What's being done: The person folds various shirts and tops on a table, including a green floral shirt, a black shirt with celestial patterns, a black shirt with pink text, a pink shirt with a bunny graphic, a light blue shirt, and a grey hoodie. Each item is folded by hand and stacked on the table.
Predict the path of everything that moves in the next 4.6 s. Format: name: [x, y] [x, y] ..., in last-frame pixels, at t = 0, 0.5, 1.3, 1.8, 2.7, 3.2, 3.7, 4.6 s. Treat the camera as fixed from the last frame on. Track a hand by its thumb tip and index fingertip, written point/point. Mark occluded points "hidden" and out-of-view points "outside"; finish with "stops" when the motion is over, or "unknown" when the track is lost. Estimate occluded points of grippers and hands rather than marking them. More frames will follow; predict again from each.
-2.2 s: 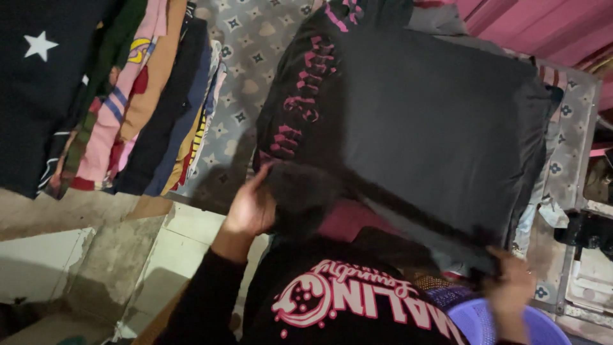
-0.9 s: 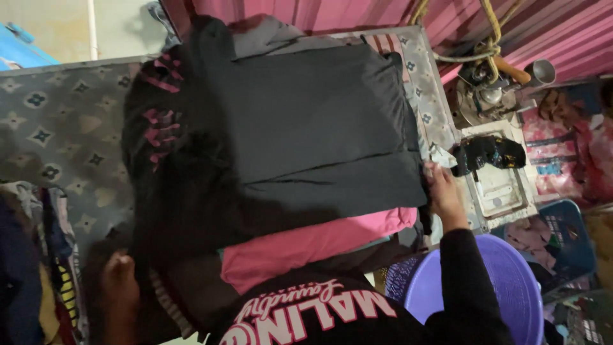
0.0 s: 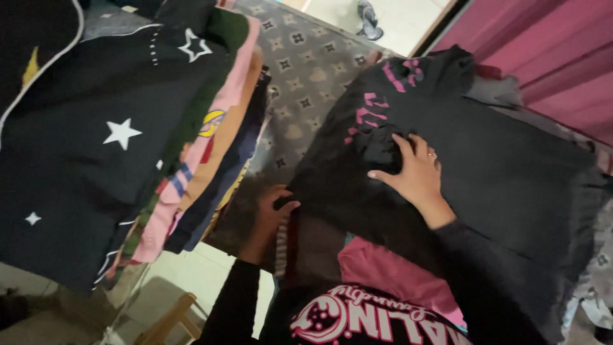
black t-shirt with pink lettering: [445, 177] [442, 174] [424, 164] [428, 182] [438, 208] [424, 207] [422, 209] [443, 214]
left hand: [297, 202]/[289, 195] [288, 191]/[278, 185] [334, 97]/[330, 82] [324, 94]/[336, 88] [305, 109]/[312, 116] [314, 104]/[319, 108] [322, 92]/[321, 101] [370, 118]/[376, 101]
right hand: [379, 173]/[397, 142] [439, 186]/[431, 185] [479, 136]/[491, 114] [529, 178]/[535, 160] [592, 296]/[596, 280] [429, 116]/[448, 107] [458, 233]/[460, 229] [567, 234]/[586, 224]

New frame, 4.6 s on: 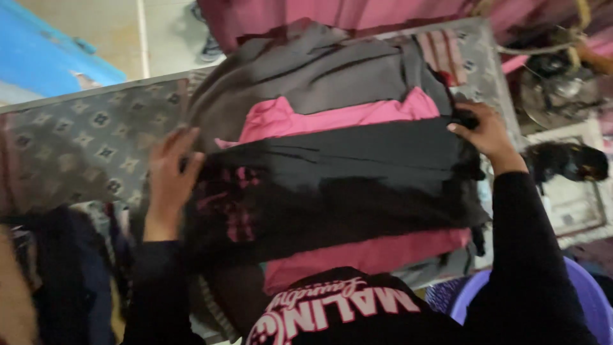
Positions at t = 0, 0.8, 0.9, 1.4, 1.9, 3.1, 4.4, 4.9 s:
black t-shirt with pink lettering: [335, 187] [334, 182] [334, 181] [317, 187] [294, 178] [265, 183] [179, 234] [225, 220]
left hand: [207, 157]/[201, 139] [297, 187]/[310, 173] [296, 186]/[309, 173] [295, 186]/[308, 172] [413, 175]/[428, 158] [213, 188]/[214, 168] [159, 250]/[151, 215] [153, 258]/[185, 217]
right hand: [449, 125]/[457, 106] [456, 152]/[471, 125] [454, 153]/[473, 126] [407, 178]/[418, 136] [429, 204]/[445, 193] [341, 216]/[331, 210] [254, 154]/[238, 138] [315, 148]/[308, 136]

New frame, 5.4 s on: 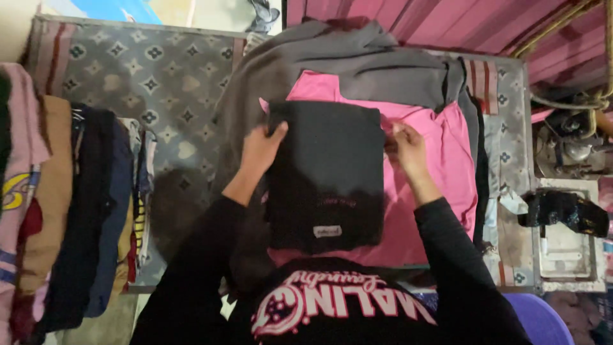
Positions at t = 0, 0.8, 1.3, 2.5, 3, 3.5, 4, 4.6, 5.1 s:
black t-shirt with pink lettering: [326, 174] [331, 171] [326, 181] [327, 173] [308, 193] outside outside outside outside
left hand: [285, 120]/[276, 126] [283, 210]/[270, 207] [268, 181]/[261, 178] [287, 175]/[278, 172] [239, 173]/[226, 158] outside outside outside outside
right hand: [396, 122]/[390, 123] [382, 206]/[386, 198] [393, 185]/[397, 177] [362, 163]/[366, 156] [338, 144]/[330, 146] [75, 62]/[74, 48] [71, 26]/[80, 31] [96, 18]/outside [5, 129]/outside

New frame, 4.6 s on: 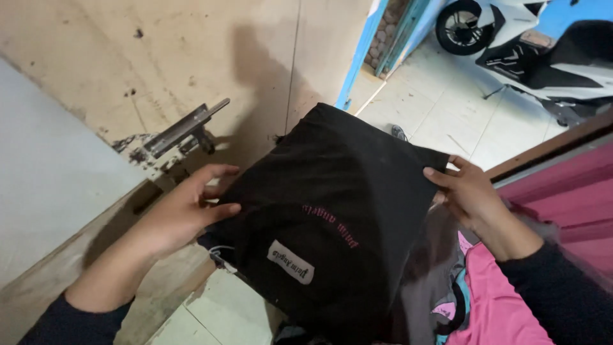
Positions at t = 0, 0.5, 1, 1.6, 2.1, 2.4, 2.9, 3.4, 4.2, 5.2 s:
black t-shirt with pink lettering: [330, 216] [346, 234] [370, 202] hidden hidden hidden hidden hidden hidden hidden
pink bunny t-shirt: [498, 302] [498, 302] [498, 302] outside [489, 343] [488, 344] [452, 333] [455, 336] [459, 335] [486, 335]
left hand: [237, 210]/[240, 175] [300, 210]/[284, 152] [341, 226]/[359, 196] outside [390, 317]/[382, 316] [394, 307]/[383, 304] [432, 247]/[420, 235] [437, 225]/[428, 223] [452, 242]/[452, 225] outside
right hand: [432, 170]/[435, 160] [416, 235]/[434, 194] [338, 304]/[337, 255] outside outside outside [564, 328]/[573, 317] [588, 330]/[585, 330] [600, 340]/outside outside

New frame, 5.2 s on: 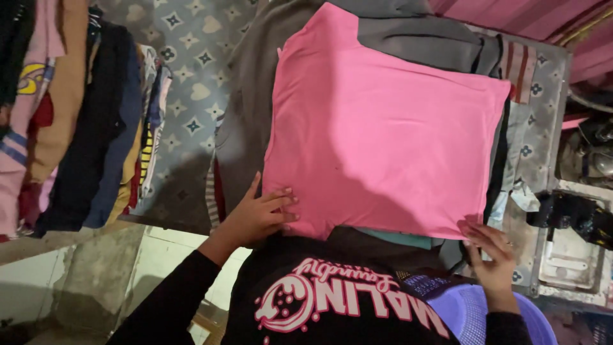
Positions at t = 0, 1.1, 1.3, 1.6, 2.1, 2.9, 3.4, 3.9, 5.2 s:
pink bunny t-shirt: [378, 139] [377, 118] [370, 124] [375, 126] [379, 116] [377, 120] [375, 128] [373, 122] [364, 121]
light blue shirt: [397, 240] [327, 174] [372, 215] [341, 213] stops
left hand: [283, 223]/[293, 215] [282, 154]/[280, 150] [263, 224]/[264, 219] [274, 210]/[281, 194] [284, 146]/[284, 149] [282, 139]/[269, 148] [273, 176]/[261, 164] [265, 171]/[261, 176] [276, 68]/[266, 59]
right hand: [468, 240]/[469, 232] [399, 215]/[401, 201] [411, 233]/[402, 222] [452, 195]/[460, 174] [457, 190]/[460, 182] [459, 191]/[480, 186] [348, 185]/[348, 171] [443, 166]/[452, 155] [454, 92]/[455, 74]

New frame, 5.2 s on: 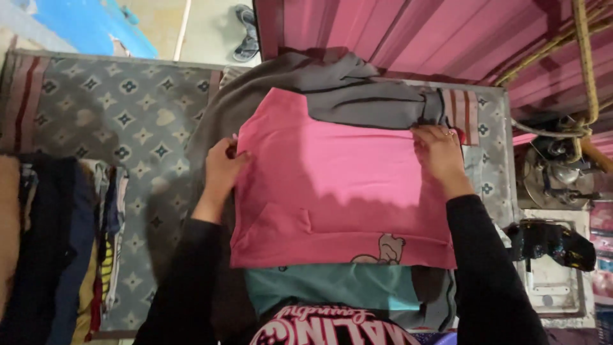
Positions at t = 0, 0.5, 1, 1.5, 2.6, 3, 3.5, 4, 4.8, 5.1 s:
pink bunny t-shirt: [340, 187] [349, 209] [343, 215] [354, 209] [353, 207] [332, 212] [325, 199] [325, 198] [353, 270] [338, 221]
left hand: [248, 153]/[237, 145] [238, 164]/[243, 159] [235, 174]/[247, 168] [239, 173]/[246, 169] [443, 173]/[447, 175] [350, 161]/[356, 162] [323, 149]/[327, 139] [319, 150]/[316, 143] [286, 202]/[297, 212] [290, 195]/[289, 200]
right hand: [418, 146]/[415, 131] [444, 179]/[447, 174] [420, 180]/[423, 165] [300, 167]/[303, 166] [447, 256]/[460, 254] [344, 263]/[346, 252] [318, 249]/[320, 238] [300, 252]/[305, 235] [427, 243]/[417, 238] [388, 206]/[380, 205]

